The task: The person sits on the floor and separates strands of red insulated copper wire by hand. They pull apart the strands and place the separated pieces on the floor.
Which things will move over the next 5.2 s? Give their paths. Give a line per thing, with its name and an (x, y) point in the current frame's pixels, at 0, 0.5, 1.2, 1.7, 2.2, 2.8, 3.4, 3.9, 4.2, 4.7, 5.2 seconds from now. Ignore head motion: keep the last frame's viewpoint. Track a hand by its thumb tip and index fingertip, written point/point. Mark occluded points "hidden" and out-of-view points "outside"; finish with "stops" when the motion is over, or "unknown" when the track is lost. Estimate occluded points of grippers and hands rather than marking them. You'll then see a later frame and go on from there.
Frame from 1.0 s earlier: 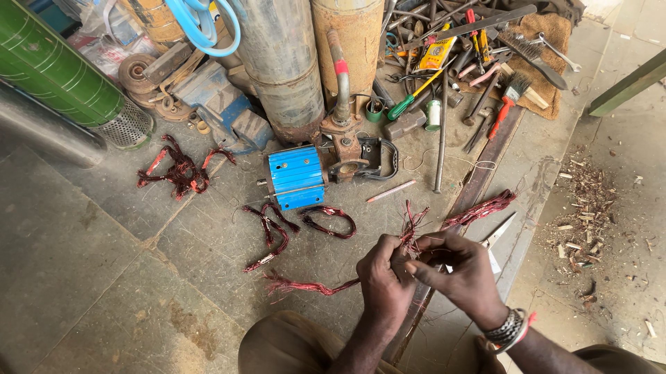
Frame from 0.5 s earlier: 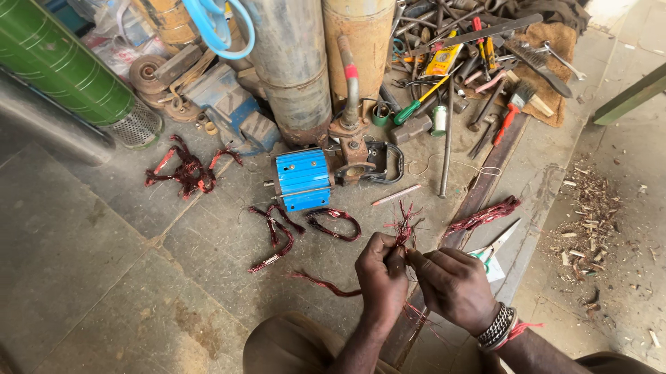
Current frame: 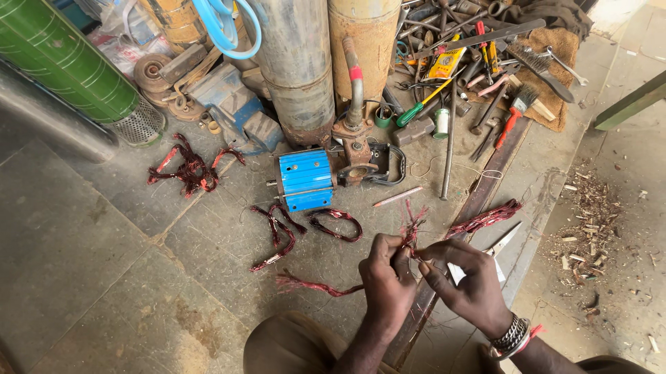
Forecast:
left hand: (405, 252)/(402, 246) (415, 255)/(410, 242) (411, 251)/(412, 257) (414, 250)/(415, 260) (414, 249)/(415, 260) (411, 250)/(418, 261) (416, 251)/(424, 262) (406, 248)/(415, 256) (414, 253)/(420, 260) (420, 257)/(425, 268) (415, 254)/(422, 264)
right hand: (426, 269)/(421, 254) (426, 254)/(423, 245) (423, 261)/(425, 235) (422, 265)/(425, 237) (430, 268)/(423, 239) (429, 264)/(424, 255) (432, 262)/(432, 256) (423, 286)/(422, 279) (435, 256)/(436, 243) (437, 258)/(434, 254) (435, 262)/(433, 259)

